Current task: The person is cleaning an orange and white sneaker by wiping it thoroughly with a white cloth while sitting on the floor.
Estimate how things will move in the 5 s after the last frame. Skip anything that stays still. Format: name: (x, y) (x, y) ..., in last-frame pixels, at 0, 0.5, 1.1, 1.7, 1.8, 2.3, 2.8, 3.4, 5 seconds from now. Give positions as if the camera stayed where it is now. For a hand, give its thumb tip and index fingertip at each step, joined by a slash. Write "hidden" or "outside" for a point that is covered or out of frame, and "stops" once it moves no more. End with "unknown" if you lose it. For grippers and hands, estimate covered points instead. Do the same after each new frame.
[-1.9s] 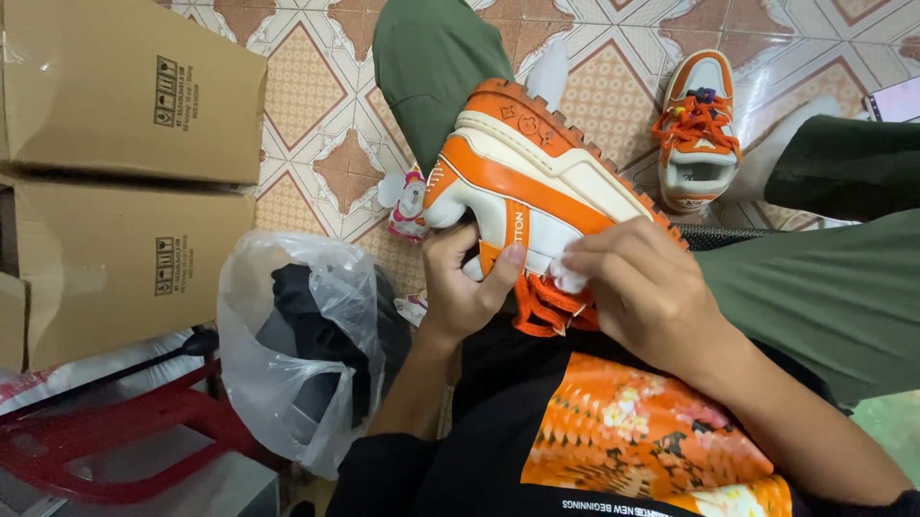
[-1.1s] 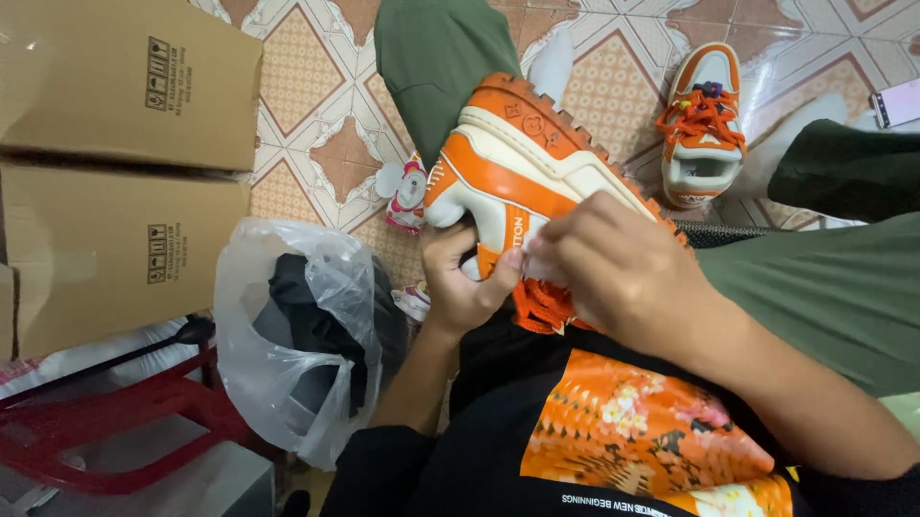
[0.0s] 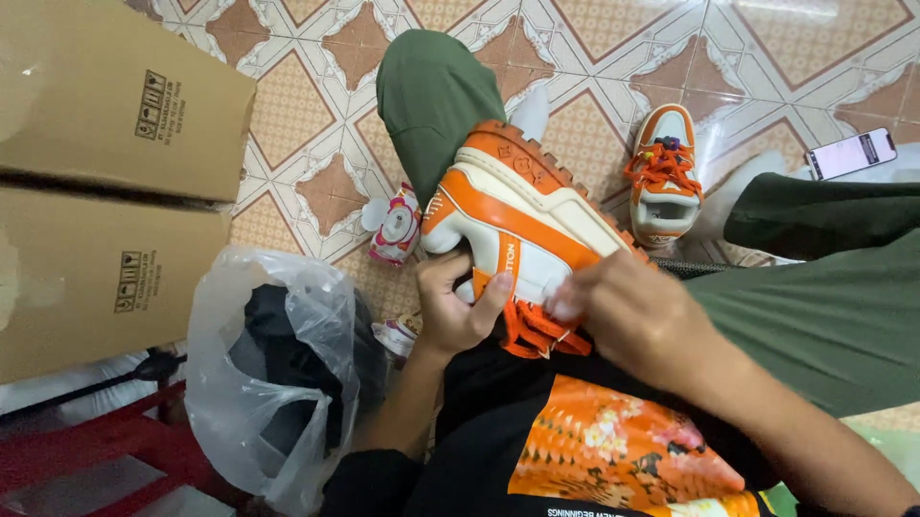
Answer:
orange and white sneaker: (520, 230) (532, 231) (530, 230) (536, 232) (534, 228) (515, 216) (521, 229) (526, 225) (604, 201)
small white cloth: (558, 304) (544, 310) (573, 306) (535, 288) (556, 294) (526, 246) (574, 286) (560, 305) hidden
left hand: (507, 271)/(483, 292) (506, 265)/(483, 291) (517, 260)/(495, 288) (516, 263)/(498, 289) (516, 264)/(497, 288) (510, 257)/(493, 282) (515, 262)/(502, 283) (517, 257)/(502, 277) (546, 254)/(584, 204)
right hand: (565, 308)/(567, 304) (566, 315)/(544, 319) (584, 297)/(574, 304) (549, 279)/(532, 283) (571, 285)/(553, 288) (527, 253)/(524, 239) (584, 293)/(573, 282) (573, 297)/(558, 300) unknown

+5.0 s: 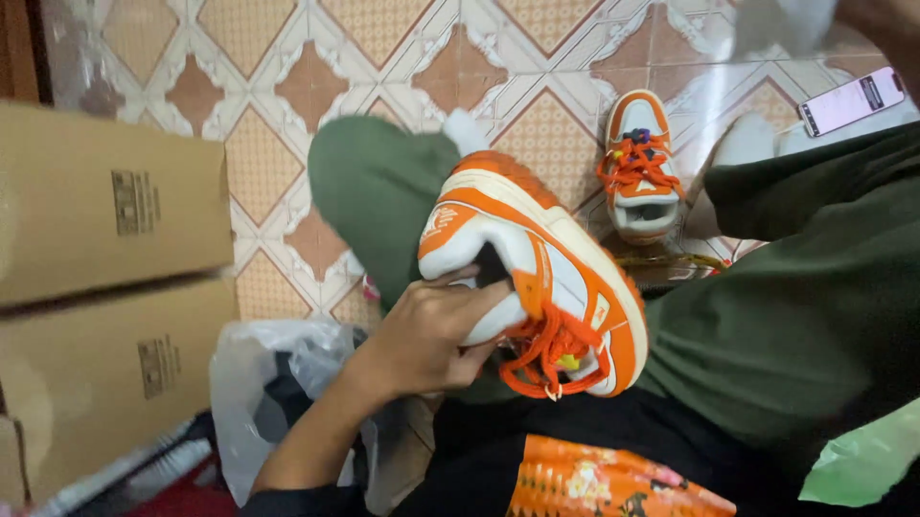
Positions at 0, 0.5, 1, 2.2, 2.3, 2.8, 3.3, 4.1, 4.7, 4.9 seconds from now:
orange and white sneaker: (539, 273) (570, 81) (544, 136) outside outside (520, 65) (464, 56) (337, 5) (554, 118) (559, 114)
left hand: (492, 334)/(516, 284) (548, 69)/(513, 61) (528, 136)/(522, 138) (562, 97)/(558, 74) (526, 109)/(522, 50) (434, 102)/(451, 45) (366, 99)/(402, 2) (467, 32)/outside (527, 73)/(530, 81) (545, 105)/(558, 111)

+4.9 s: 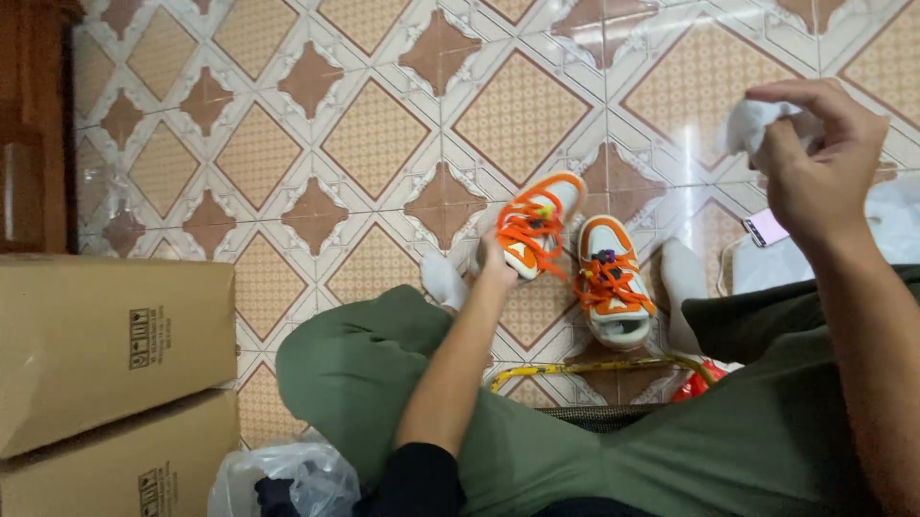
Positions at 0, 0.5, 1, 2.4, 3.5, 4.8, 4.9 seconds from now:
orange and white sneaker: (535, 225) (544, 281) (559, 307) stops
orange and white sneaker: (612, 281) (612, 281) (612, 277) (555, 290) (519, 298) (510, 311) (509, 309)
small white cloth: (756, 126) (711, 135) (679, 151) (857, 299) (591, 363) (565, 376) (568, 382)
left hand: (519, 226)/(532, 230) (529, 296)/(555, 296) (650, 367)/(631, 343) (501, 353)/(532, 291) (498, 342)/(529, 300) (598, 438)/(580, 332) (597, 428)/(584, 331)
right hand: (774, 125)/(750, 101) (727, 128)/(695, 112) (704, 146)/(670, 136) (841, 289)/(857, 260) (592, 353)/(586, 357) (564, 360)/(558, 362) (569, 370)/(557, 367)

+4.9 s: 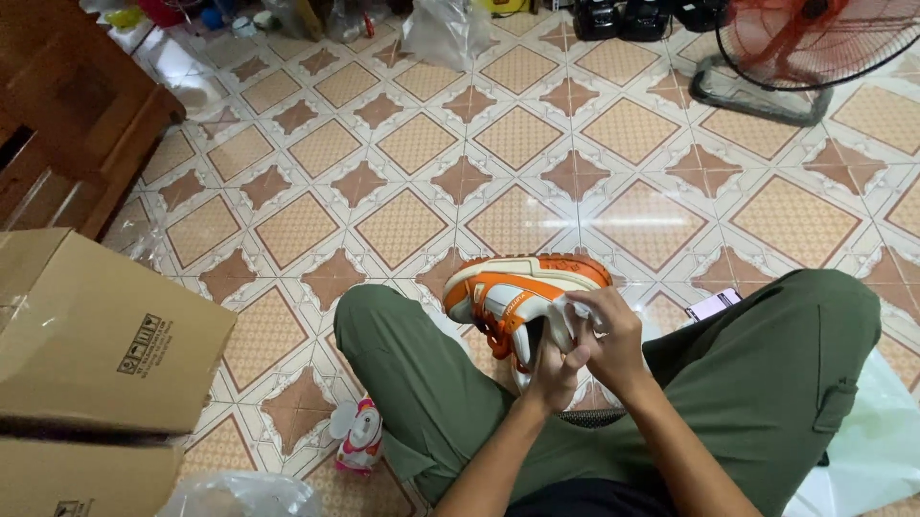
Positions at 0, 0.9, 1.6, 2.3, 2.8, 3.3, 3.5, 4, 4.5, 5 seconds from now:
orange and white sneaker: (520, 296) (539, 297) (539, 297) (542, 296) (543, 294) (544, 297) (546, 295) (540, 298) (542, 309) (530, 322)
left hand: (595, 344)/(580, 294) (479, 306)/(511, 287) (480, 307)/(515, 286) (480, 303)/(506, 292) (479, 303)/(512, 284) (479, 302)/(515, 284) (475, 309)/(513, 287) (463, 311)/(512, 289) (464, 318)/(520, 293) (457, 325)/(515, 299)
right hand: (572, 307)/(565, 296) (567, 333)/(567, 322) (571, 317)/(570, 307) (570, 311)/(574, 305) (578, 309)/(578, 301) (581, 315)/(583, 310) (579, 308)/(584, 305) (583, 313)/(589, 309) (581, 311)/(588, 309) (576, 320)/(578, 314)

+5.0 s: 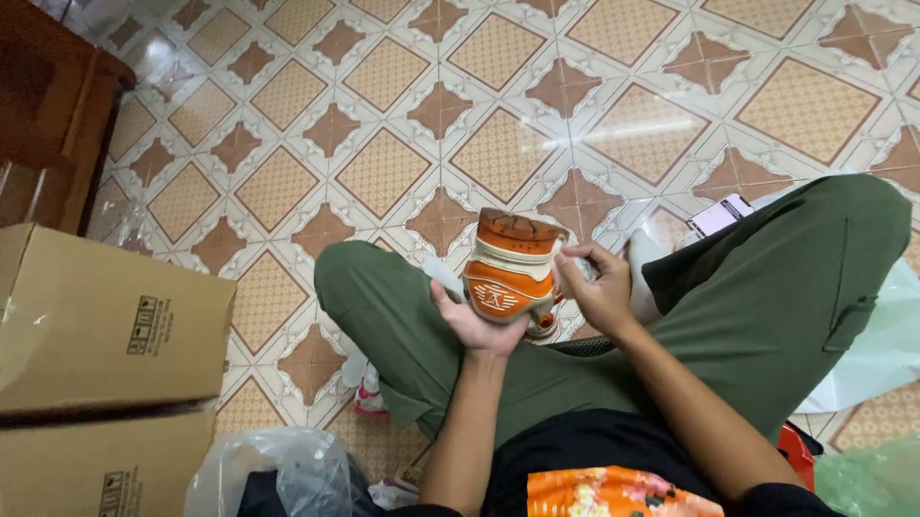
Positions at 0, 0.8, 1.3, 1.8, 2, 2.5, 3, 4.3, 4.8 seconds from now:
orange and white sneaker: (510, 266) (502, 266) (486, 257) (478, 267) (485, 271) (503, 271) (519, 269) (532, 264) (535, 269)
small white cloth: (566, 261) (535, 287) (537, 254) (515, 248) (536, 264) (574, 280) (558, 301) (574, 299) (575, 301)
left hand: (433, 279)/(494, 242) (515, 307)/(518, 274) (566, 302)/(572, 314) (581, 293)/(571, 303) (581, 312)/(563, 340) (568, 299)/(553, 283) (514, 270)/(505, 262) (505, 269)/(511, 258) (506, 273)/(514, 259)
right hand: (558, 257)/(560, 251) (536, 279)/(532, 274) (553, 261)/(537, 260) (527, 261)/(520, 258) (545, 279)/(541, 278) (580, 291)/(570, 288) (564, 298)/(560, 295) (574, 298)/(573, 284) (576, 297)/(571, 288)

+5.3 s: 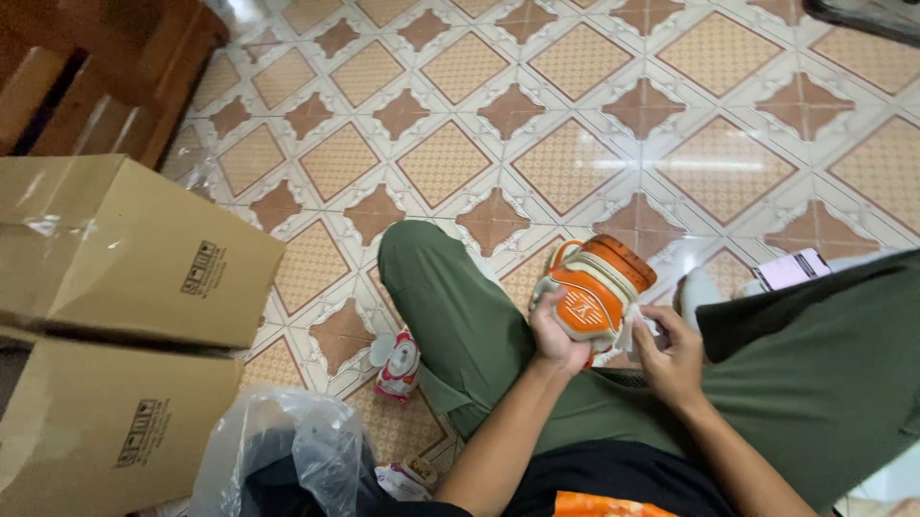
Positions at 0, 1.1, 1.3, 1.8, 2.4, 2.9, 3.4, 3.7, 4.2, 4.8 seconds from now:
orange and white sneaker: (594, 289) (574, 287) (550, 276) (552, 280) (574, 296) (572, 298) (561, 293) (564, 294) (553, 282) (553, 287)
small white cloth: (632, 326) (641, 287) (633, 278) (638, 289) (625, 319) (620, 301) (608, 314) (608, 321) (648, 307) (628, 283)
left hand: (561, 284)/(573, 266) (576, 326)/(565, 302) (645, 325)/(599, 292) (626, 325)/(598, 294) (560, 309)/(554, 274) (542, 286)/(549, 276) (520, 280)/(532, 271) (545, 287)/(549, 275) (635, 344)/(632, 333) (656, 353)/(638, 370)
right hand: (633, 322)/(634, 310) (645, 292)/(639, 286) (647, 284)/(633, 281) (649, 295)/(637, 290) (625, 307)/(625, 305) (618, 314)/(620, 304) (602, 323)/(605, 317) (600, 312)/(602, 301) (645, 307)/(647, 300) (636, 299)/(631, 293)

